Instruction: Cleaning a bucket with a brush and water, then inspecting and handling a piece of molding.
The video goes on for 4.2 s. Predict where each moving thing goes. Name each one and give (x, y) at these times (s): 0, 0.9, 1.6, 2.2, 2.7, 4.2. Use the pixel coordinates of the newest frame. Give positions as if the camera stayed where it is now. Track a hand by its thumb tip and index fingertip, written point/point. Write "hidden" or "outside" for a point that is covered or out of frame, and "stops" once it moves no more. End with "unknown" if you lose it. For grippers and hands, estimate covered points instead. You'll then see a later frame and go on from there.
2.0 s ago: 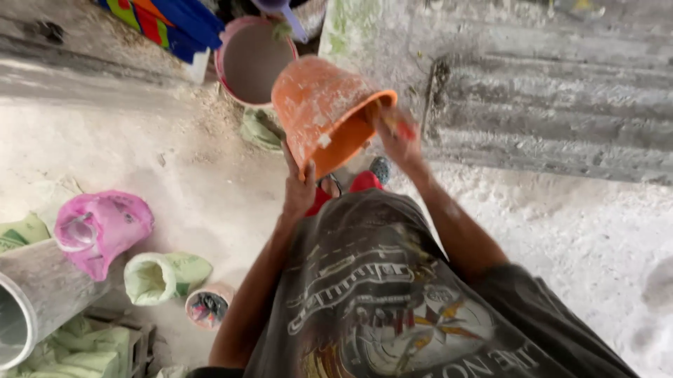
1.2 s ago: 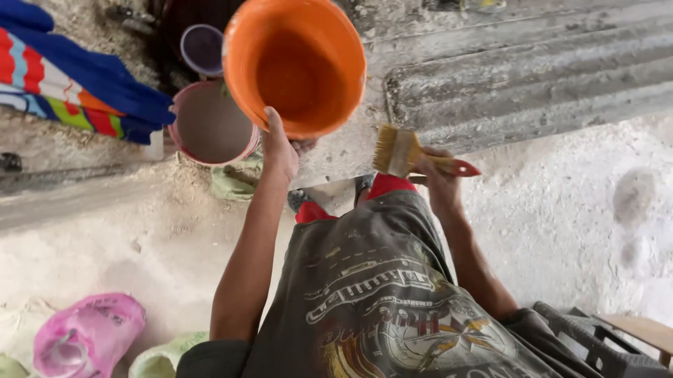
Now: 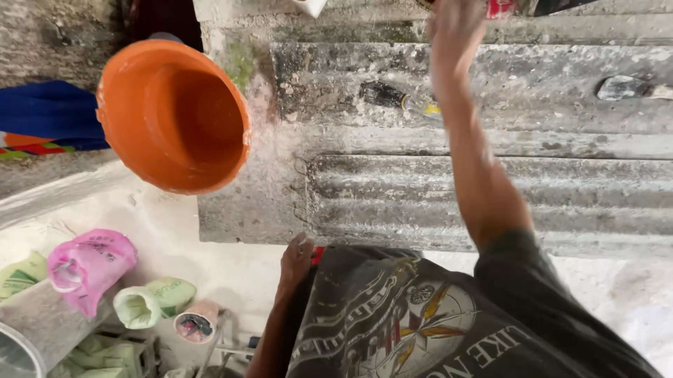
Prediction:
long gray mold with green inside: (494, 200) (494, 200) (539, 202) (538, 223) (542, 219) (608, 215)
left hand: (312, 241)/(304, 235) (348, 234)/(354, 243) (347, 225)/(348, 237) (348, 222)/(352, 238) (348, 219)/(344, 232) (362, 227)/(353, 218)
right hand: (435, 23)/(424, 32) (365, 182)/(372, 153) (361, 184)/(375, 152) (362, 183)/(374, 154) (445, 211)/(455, 203) (630, 228)/(606, 240)

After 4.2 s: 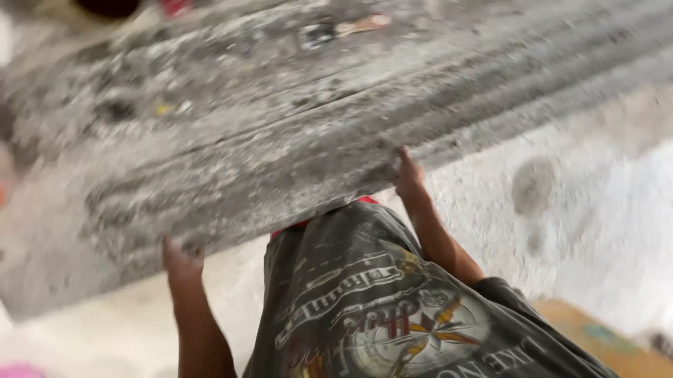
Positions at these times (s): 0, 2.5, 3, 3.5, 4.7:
long gray mold with green inside: (368, 136) (397, 120) stops
left hand: (175, 241)/(172, 236) (301, 193)/(321, 201) (228, 250)/(247, 246) (141, 342)/(160, 326) (225, 183)/(204, 158)

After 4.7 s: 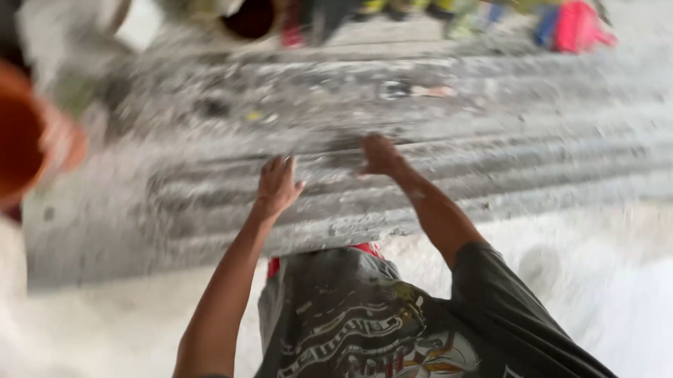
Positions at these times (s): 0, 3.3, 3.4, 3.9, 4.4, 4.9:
left hand: (301, 184)/(292, 158) (570, 153)/(558, 132) (591, 146)/(580, 125) (609, 145)/(588, 120) (657, 137)/(651, 114) (660, 137)/(649, 122)
right hand: (359, 174)/(363, 141) (631, 142)/(638, 121) (632, 141)/(636, 122) outside outside outside

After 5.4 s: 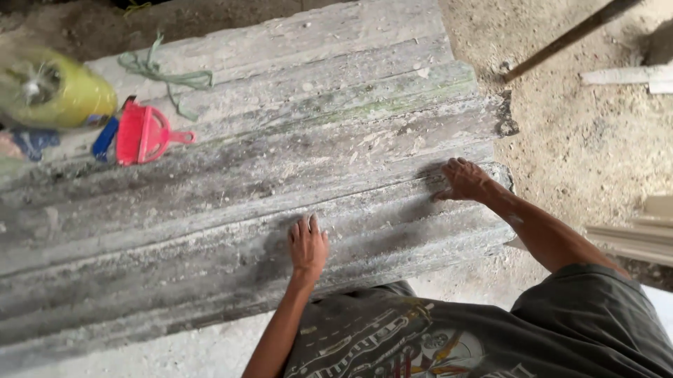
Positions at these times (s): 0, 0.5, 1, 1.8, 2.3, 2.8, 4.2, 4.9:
long gray mold with green inside: (252, 262) (252, 262) (252, 262) (321, 244) (307, 238) (304, 242) (320, 243) (255, 269)
left hand: (325, 236)/(313, 218) (366, 314)/(350, 303) (471, 277)/(457, 273) (499, 229)/(466, 225) (474, 224)/(463, 244) (470, 219)/(464, 237) (439, 231)/(437, 245) (308, 266)/(318, 275)
right hand: (438, 200)/(446, 174) (476, 192)/(485, 164) (479, 181)/(493, 158) (487, 196)/(492, 168) (496, 194)/(499, 199) (492, 201)/(504, 197) (464, 225)/(463, 241) (472, 218)/(459, 232)

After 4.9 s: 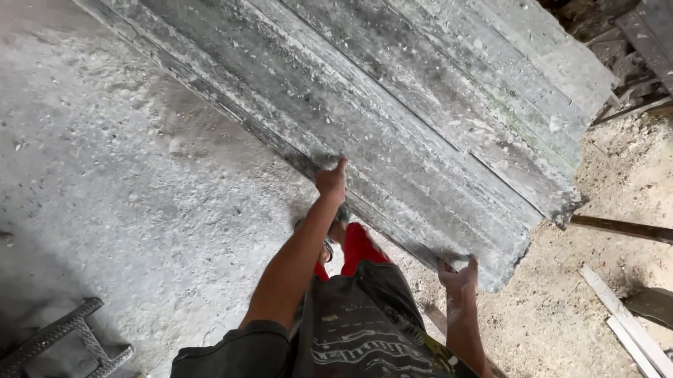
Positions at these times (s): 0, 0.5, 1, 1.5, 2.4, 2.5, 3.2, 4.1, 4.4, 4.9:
long gray mold with green inside: (305, 121) (287, 92) (248, 74) (213, 42) outside outside (228, 56) (197, 35) (192, 26) (191, 16)
left hand: (345, 159)/(338, 176) (345, 159)/(339, 178) (224, 62)/(209, 84) (230, 72)/(219, 96) outside/(122, 13) outside/(117, 9) outside outside outside outside
right hand: (476, 255)/(453, 257) (420, 210)/(405, 212) (419, 212)/(404, 217) (325, 136)/(318, 157) (278, 98)/(279, 99) (244, 111)/(275, 97) (282, 58)/(307, 47) (274, 41)/(301, 33) (281, 57)/(312, 49) (293, 72)/(331, 72)

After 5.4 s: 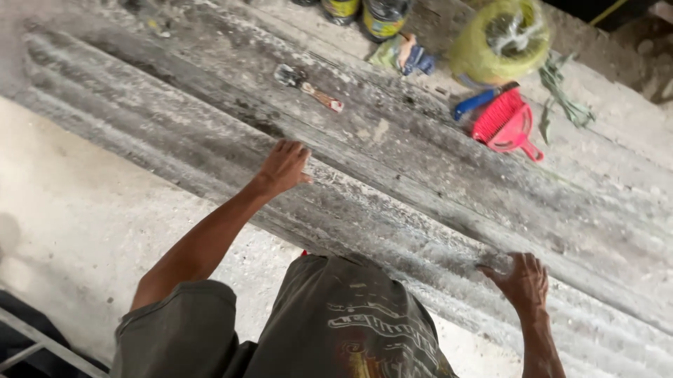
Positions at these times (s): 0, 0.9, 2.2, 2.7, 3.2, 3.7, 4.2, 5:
long gray mold with green inside: (368, 226) (368, 233) (418, 300) (376, 241) (445, 126) (458, 151) (432, 158) (418, 150)
left hand: (312, 180)/(304, 150) (312, 187)/(296, 166) (244, 218)/(231, 195) (285, 201)/(273, 184) (368, 91)/(369, 64) (335, 102)/(335, 100) (325, 146)/(327, 134) (288, 175)/(295, 154)
right hand: (479, 272)/(511, 255) (489, 303)/(522, 300) (489, 325)/(513, 335) (549, 354)/(580, 357) (617, 223)/(659, 236) (560, 214)/(582, 228) (537, 243)/(544, 237) (528, 277)/(543, 267)

